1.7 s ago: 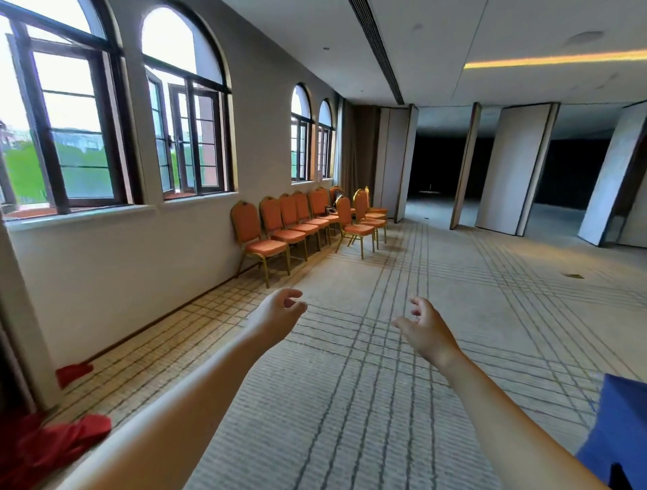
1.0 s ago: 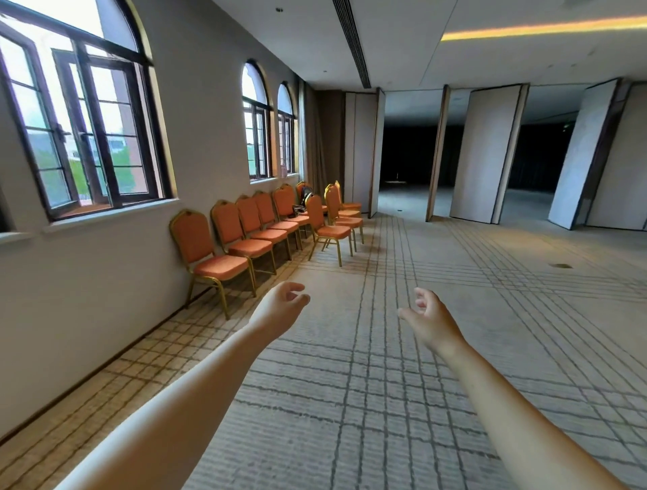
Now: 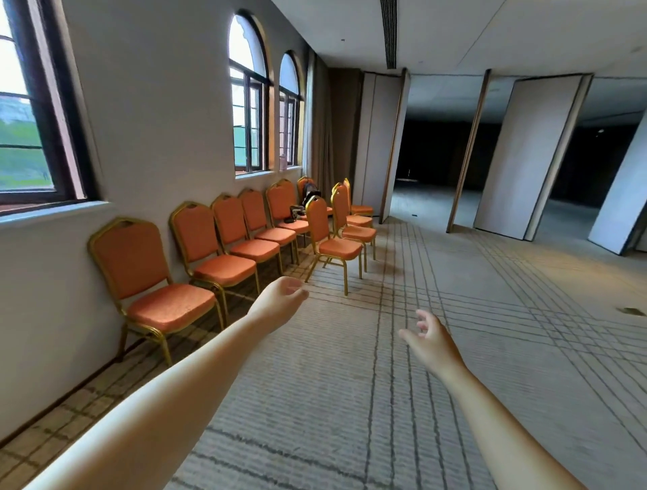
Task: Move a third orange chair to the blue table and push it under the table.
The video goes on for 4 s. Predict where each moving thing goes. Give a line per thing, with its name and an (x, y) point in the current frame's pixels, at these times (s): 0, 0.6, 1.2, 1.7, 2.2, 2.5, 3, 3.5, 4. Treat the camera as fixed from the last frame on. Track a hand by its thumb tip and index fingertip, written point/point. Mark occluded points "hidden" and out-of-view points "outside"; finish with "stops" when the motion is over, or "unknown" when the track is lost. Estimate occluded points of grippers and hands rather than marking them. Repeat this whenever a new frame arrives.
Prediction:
left hand: (307, 289)/(303, 283) (321, 220)/(319, 218) (316, 195)/(316, 195) (319, 187)/(317, 187) (321, 190)/(320, 192) (326, 197)/(326, 198) (331, 212)/(332, 213) (330, 231)/(328, 233) (327, 235)/(324, 241)
right hand: (397, 329)/(413, 310) (362, 233)/(371, 228) (344, 207)/(352, 205) (339, 196)/(346, 195) (337, 199)/(343, 199) (340, 206)/(346, 207) (349, 222)/(354, 224) (350, 240)/(357, 242) (352, 242)/(356, 246)

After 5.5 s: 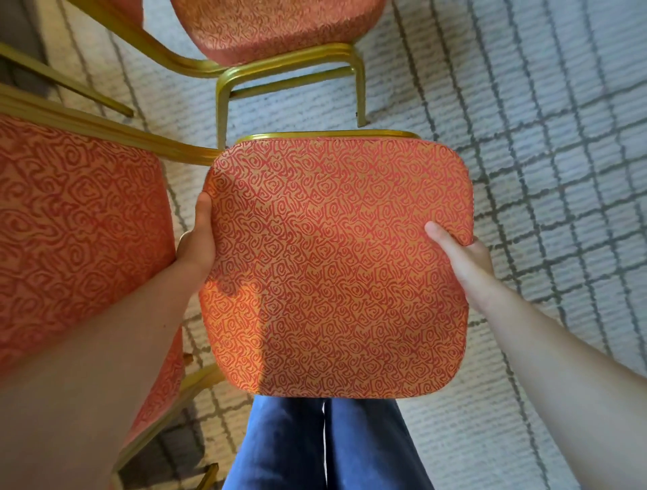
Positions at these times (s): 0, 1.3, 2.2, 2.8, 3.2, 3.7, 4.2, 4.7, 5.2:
orange chair with gold frame: (308, 268) outside outside outside outside outside outside outside outside

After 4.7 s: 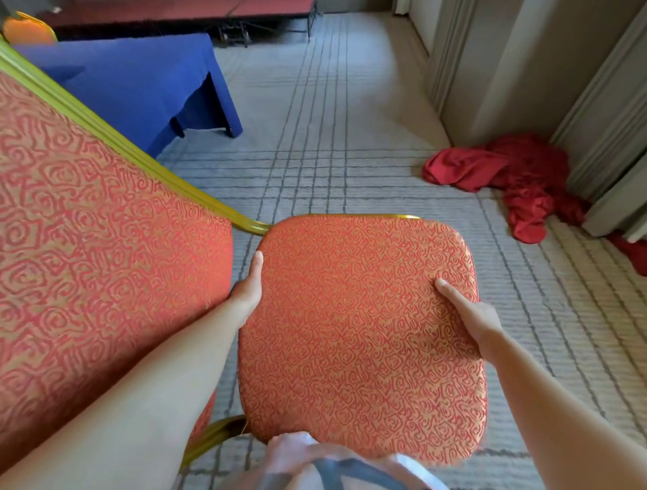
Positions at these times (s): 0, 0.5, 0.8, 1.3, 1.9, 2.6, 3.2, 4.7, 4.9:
orange chair with gold frame: (326, 333) (360, 182) (365, 145) (357, 93) (346, 46) (314, 13) (296, 0) outside outside
left hand: (259, 249)/(260, 281) (313, 128)/(309, 169) (321, 101)/(317, 144) (323, 58)/(322, 90) (318, 20)/(316, 52) outside/(291, 16) outside/(273, 11) outside outside
right hand: (433, 283)/(442, 300) (433, 135)/(440, 160) (427, 101)/(433, 124) (403, 56)/(409, 77) (379, 12)/(386, 30) outside/(348, 8) outside outside outside

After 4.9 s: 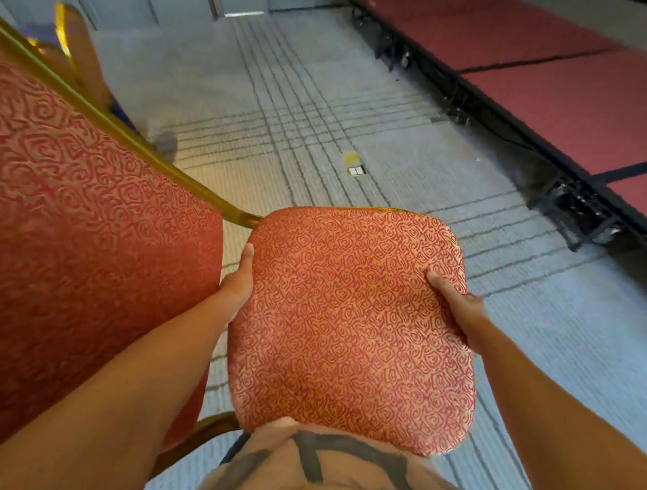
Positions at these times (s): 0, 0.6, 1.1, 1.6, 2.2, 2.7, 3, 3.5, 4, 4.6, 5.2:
orange chair with gold frame: (318, 323) (246, 200) (194, 161) (134, 175) (124, 173) (173, 161) (181, 153) (172, 178) (170, 219) (174, 227) (172, 227)
left hand: (250, 235)/(254, 277) (160, 144)/(185, 192) (105, 134)/(131, 172) (40, 171)/(88, 208) (106, 175)/(142, 197) (197, 150)/(222, 176) (212, 147)/(233, 174) (197, 174)/(221, 188) (190, 216)/(212, 224) (199, 228)/(210, 230) (169, 211)/(183, 214)
right hand: (424, 274)/(430, 294) (288, 115)/(306, 137) (192, 74)/(210, 93) (85, 85)/(112, 110) (22, 130)/(36, 148) (80, 140)/(83, 158) (98, 135)/(95, 141) (94, 176)/(92, 180) (103, 226)/(101, 226) (109, 235)/(106, 236) (113, 201)/(108, 212)

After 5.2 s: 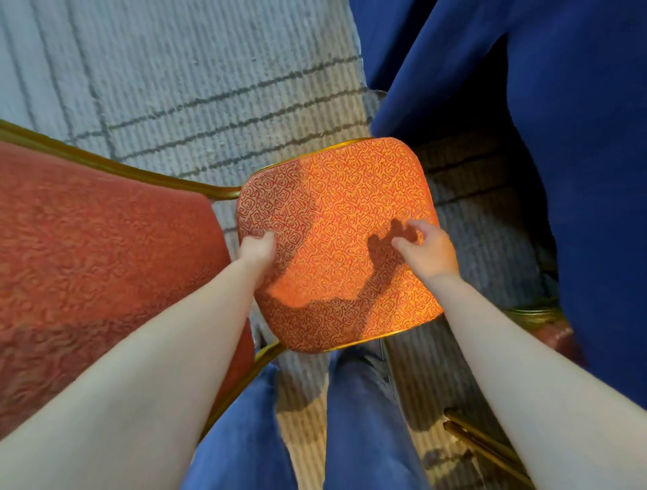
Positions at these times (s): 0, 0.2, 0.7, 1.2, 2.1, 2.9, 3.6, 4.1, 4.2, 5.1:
orange chair with gold frame: (318, 251) (318, 251) (318, 251) (318, 251) (291, 265) (323, 258) (393, 226) (458, 196) (474, 194) (483, 208)
left hand: (276, 230)/(264, 242) (279, 244)/(278, 256) (181, 332)/(181, 331) (107, 313)/(124, 286) (128, 206)/(144, 190) (208, 191)/(182, 163) (317, 135)/(285, 106) (434, 78)/(401, 60) (461, 84)/(423, 62) (552, 74)/(519, 62)
right hand: (392, 241)/(403, 226) (381, 272)/(394, 256) (329, 410)/(357, 373) (275, 416)/(307, 383) (187, 389)/(190, 398) (282, 385)/(267, 404) (380, 346)/(358, 371) (490, 302)/(455, 327) (522, 288)/(485, 318) (607, 255)/(572, 279)

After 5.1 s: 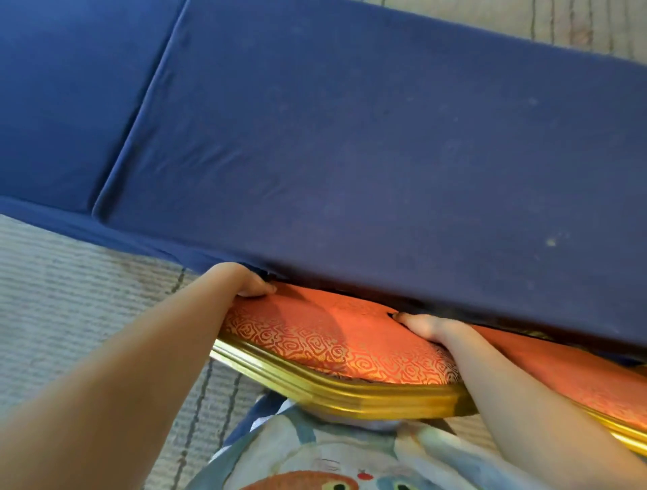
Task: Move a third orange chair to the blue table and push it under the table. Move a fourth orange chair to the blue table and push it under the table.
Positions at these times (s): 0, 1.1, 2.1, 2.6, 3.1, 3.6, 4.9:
orange chair with gold frame: (334, 328) (275, 472) hidden hidden hidden hidden hidden
left hand: (277, 286)/(261, 276) outside/(9, 258) unknown
right hand: (391, 308)/(400, 312) (147, 290)/(184, 224) unknown

